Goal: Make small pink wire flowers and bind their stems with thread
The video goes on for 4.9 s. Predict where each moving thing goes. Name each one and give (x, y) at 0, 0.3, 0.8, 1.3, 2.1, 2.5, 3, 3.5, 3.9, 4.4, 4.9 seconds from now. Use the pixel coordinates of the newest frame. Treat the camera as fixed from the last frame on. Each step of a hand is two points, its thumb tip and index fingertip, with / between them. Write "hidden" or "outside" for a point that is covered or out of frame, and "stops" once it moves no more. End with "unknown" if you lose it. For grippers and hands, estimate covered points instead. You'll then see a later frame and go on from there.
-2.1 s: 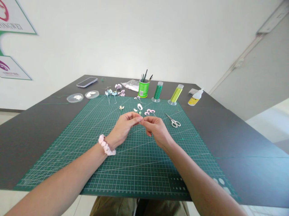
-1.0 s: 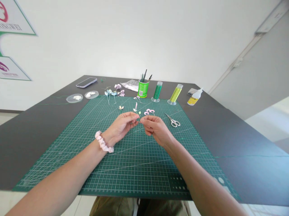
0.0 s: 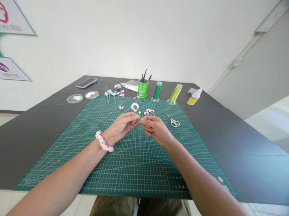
left hand: (141, 117)/(135, 122) (141, 116)/(135, 121) (141, 116)/(136, 122) (142, 116)/(136, 122) (141, 116)/(136, 123) (142, 115)/(137, 122) (142, 116)/(138, 123) (142, 117)/(138, 123) (143, 117)/(141, 120) (143, 117)/(139, 120) (142, 117)/(138, 120)

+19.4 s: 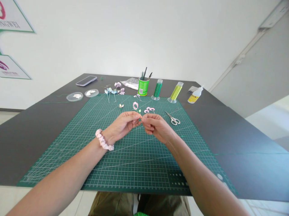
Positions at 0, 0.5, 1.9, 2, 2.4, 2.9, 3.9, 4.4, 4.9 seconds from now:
left hand: (143, 116)/(135, 122) (143, 115)/(135, 123) (143, 115)/(136, 123) (143, 115)/(136, 123) (143, 116)/(144, 117) (143, 115)/(140, 117) (143, 114)/(138, 118) stops

